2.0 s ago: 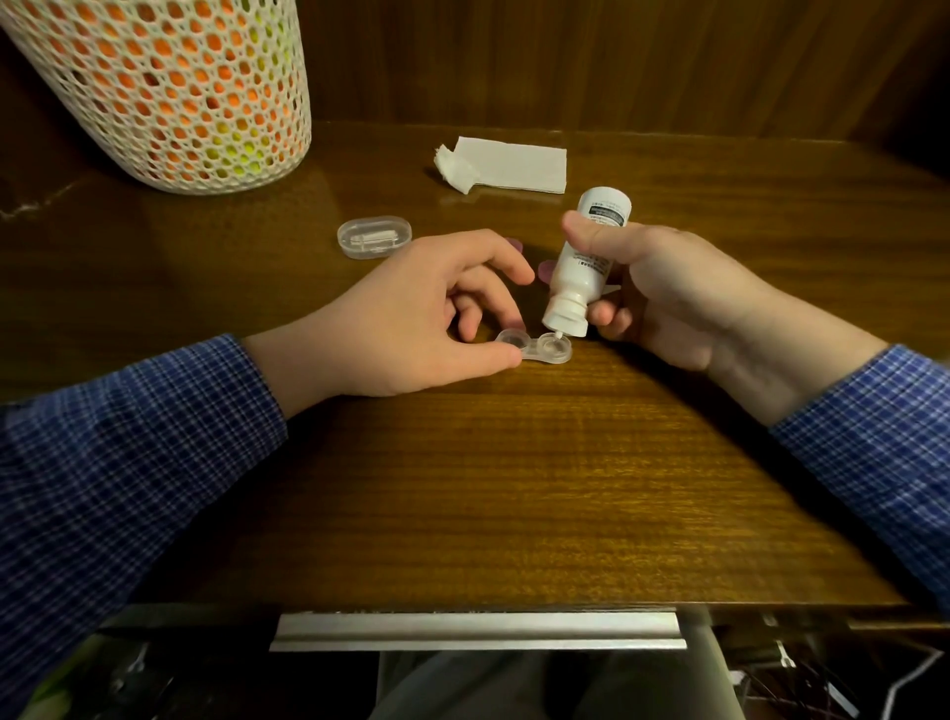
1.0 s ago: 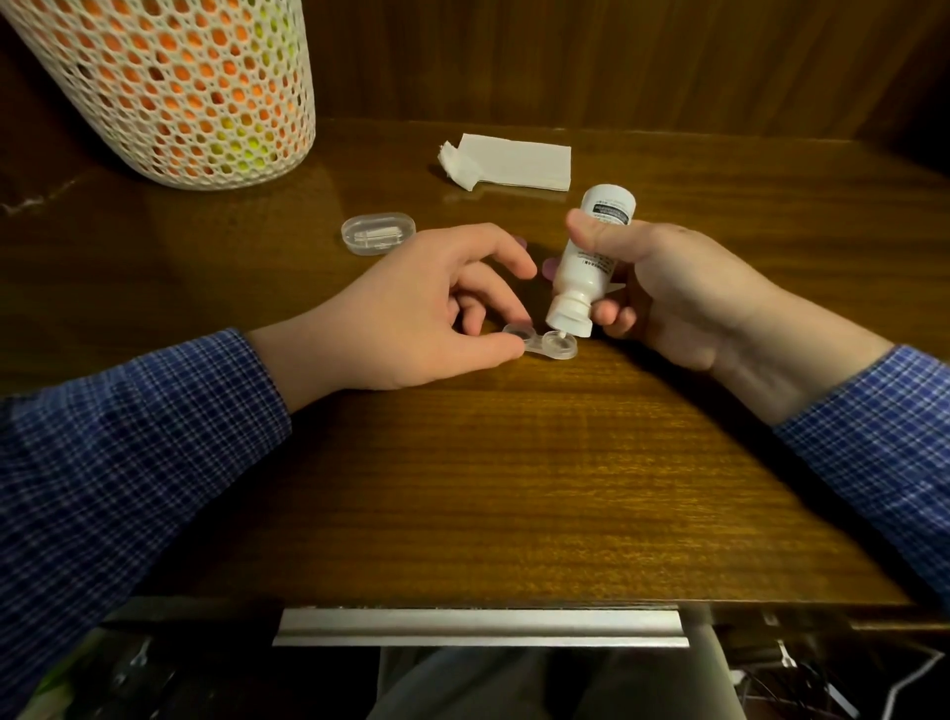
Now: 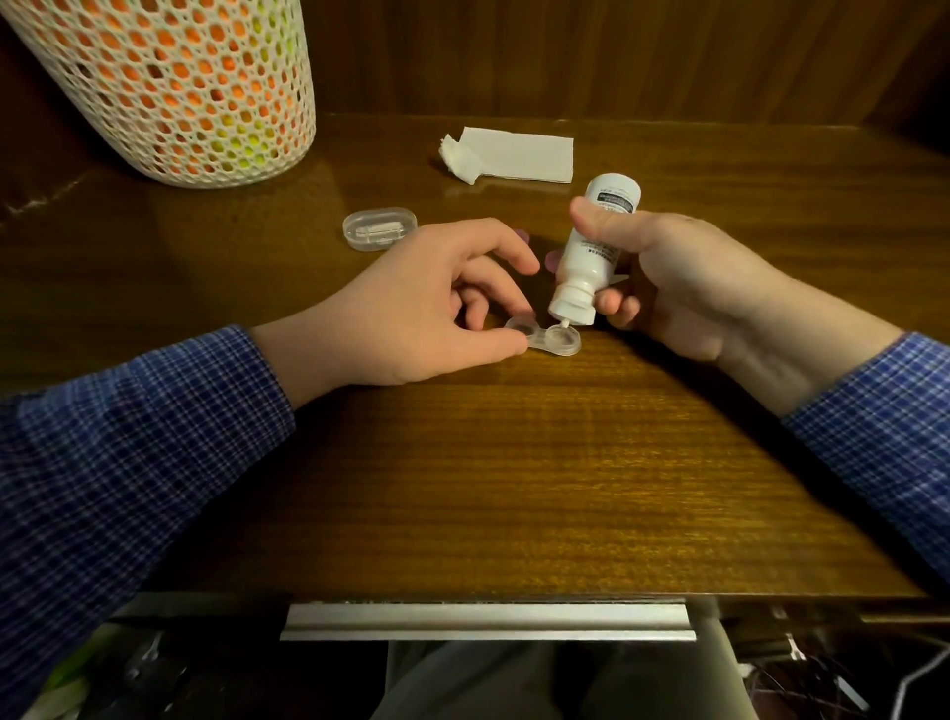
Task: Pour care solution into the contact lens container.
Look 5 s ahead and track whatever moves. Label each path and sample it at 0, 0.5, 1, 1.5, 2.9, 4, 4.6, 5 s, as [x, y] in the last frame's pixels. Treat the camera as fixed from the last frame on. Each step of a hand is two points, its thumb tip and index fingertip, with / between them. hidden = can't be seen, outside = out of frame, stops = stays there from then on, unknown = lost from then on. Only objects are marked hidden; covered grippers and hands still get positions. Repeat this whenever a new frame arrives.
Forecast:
white solution bottle: [592, 249] [596, 252] [595, 252] [596, 252] [612, 238] [600, 248] [608, 240] [623, 232]
left hand: [523, 343]/[538, 271] [525, 342]/[537, 272] [524, 344]/[536, 274] [523, 344]/[536, 276] [529, 334]/[541, 270] [527, 341]/[537, 276] [528, 344]/[539, 276] [548, 375]/[557, 273]
right hand: [560, 204]/[562, 244] [562, 208]/[567, 247] [560, 208]/[566, 251] [564, 208]/[569, 247] [591, 187]/[590, 218] [568, 201]/[574, 237] [585, 189]/[590, 221] [607, 181]/[608, 212]

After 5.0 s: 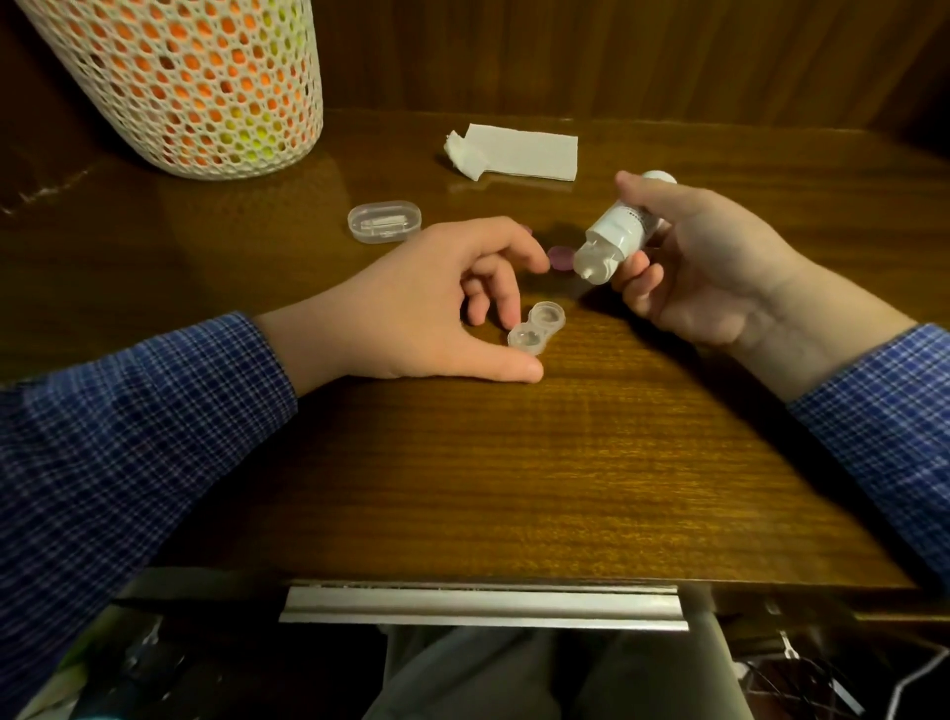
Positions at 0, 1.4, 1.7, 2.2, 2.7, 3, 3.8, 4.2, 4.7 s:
white solution bottle: [623, 229] [614, 238] [610, 237] [590, 227] [605, 218] [600, 223] stops
clear two-well contact lens case: [537, 328] [559, 317] [549, 315] [522, 306] stops
left hand: [547, 366]/[557, 268] [566, 327]/[570, 258] [557, 321]/[556, 255] [531, 311]/[529, 244] [534, 309]/[532, 245] [532, 313]/[534, 246] [527, 318]/[533, 251] stops
right hand: [608, 178]/[609, 209] [583, 191]/[586, 228] [580, 190]/[584, 224] [561, 179]/[567, 214] [566, 171]/[568, 220] [566, 168]/[562, 220] [559, 180]/[561, 218] [561, 177]/[561, 215] [560, 171]/[565, 215]

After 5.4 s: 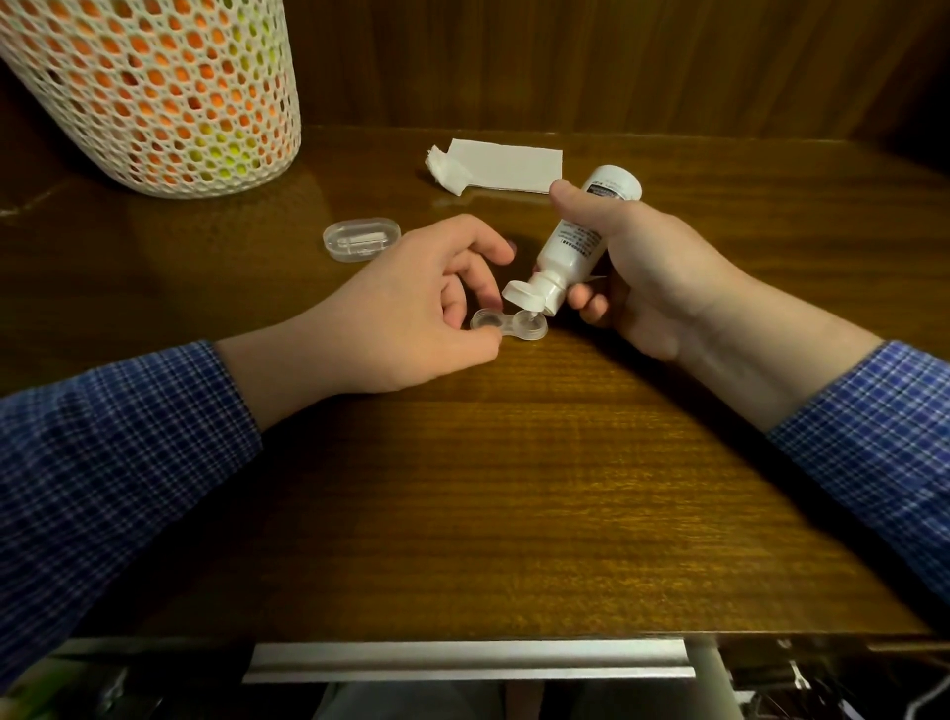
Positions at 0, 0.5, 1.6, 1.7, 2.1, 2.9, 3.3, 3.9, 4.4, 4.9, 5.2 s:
right hand: [541, 188]/[544, 238] [545, 186]/[548, 235] [544, 188]/[548, 232] [544, 187]/[549, 231] [546, 187]/[553, 231] [558, 176]/[564, 216] [544, 190]/[558, 225] stops

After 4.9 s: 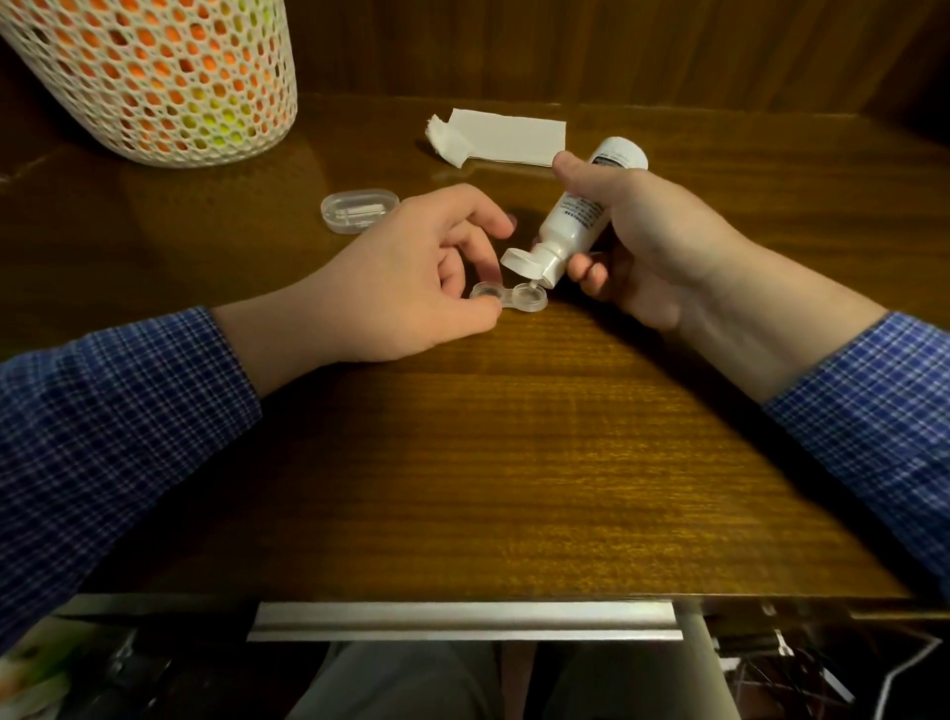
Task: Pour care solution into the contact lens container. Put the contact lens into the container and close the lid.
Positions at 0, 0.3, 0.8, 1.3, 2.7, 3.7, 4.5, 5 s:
white solution bottle: [579, 212] [580, 211] [581, 212] [582, 209] [569, 154] [622, 148] outside outside
left hand: [499, 309]/[517, 232] [497, 309]/[516, 231] [498, 310]/[516, 234] [498, 307]/[514, 230] [460, 89]/[439, 55] [595, 166]/[605, 43] outside outside
right hand: [544, 162]/[551, 201] [544, 157]/[552, 201] [546, 158]/[558, 200] [545, 156]/[556, 200] [607, 100]/[575, 131] [608, 160]/[604, 123] outside outside

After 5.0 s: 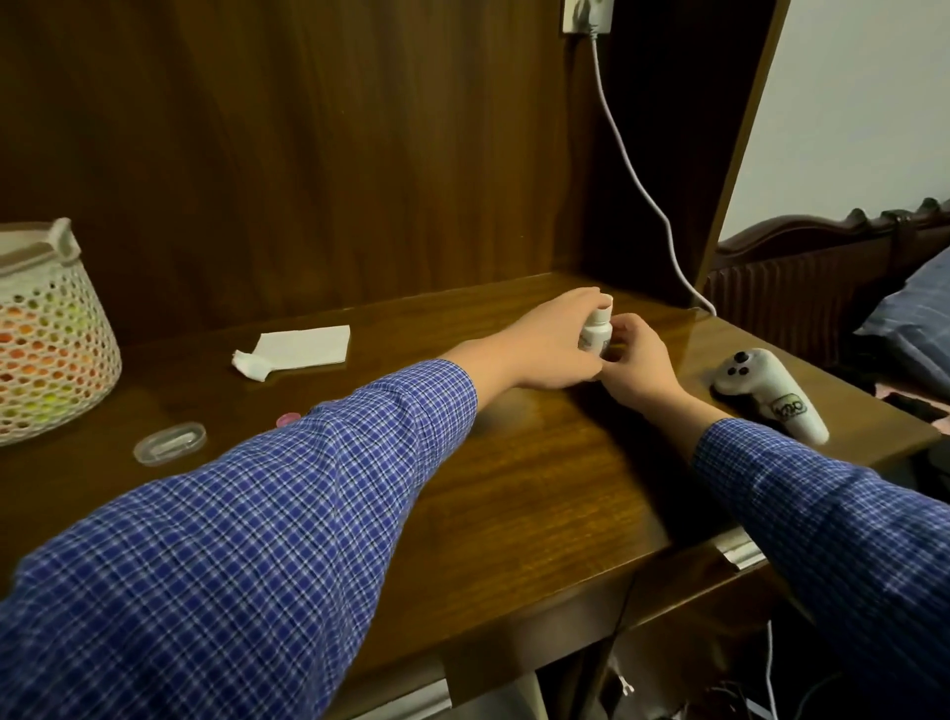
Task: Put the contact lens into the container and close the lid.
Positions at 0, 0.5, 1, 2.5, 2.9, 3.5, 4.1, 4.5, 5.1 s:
pink lens case cap: [310, 433] [310, 433] [310, 434] [275, 464] [271, 480] stops
left hand: [593, 360]/[604, 295] [298, 334]/[323, 308] [251, 493]/[259, 441] [279, 493]/[282, 420] [278, 495]/[282, 426] [276, 494]/[280, 439] stops
right hand: [576, 359]/[603, 324] [489, 377]/[496, 338] [315, 443]/[318, 406] [305, 477]/[312, 464] [296, 493]/[291, 476] [291, 493]/[292, 478] [291, 495]/[295, 483] stops

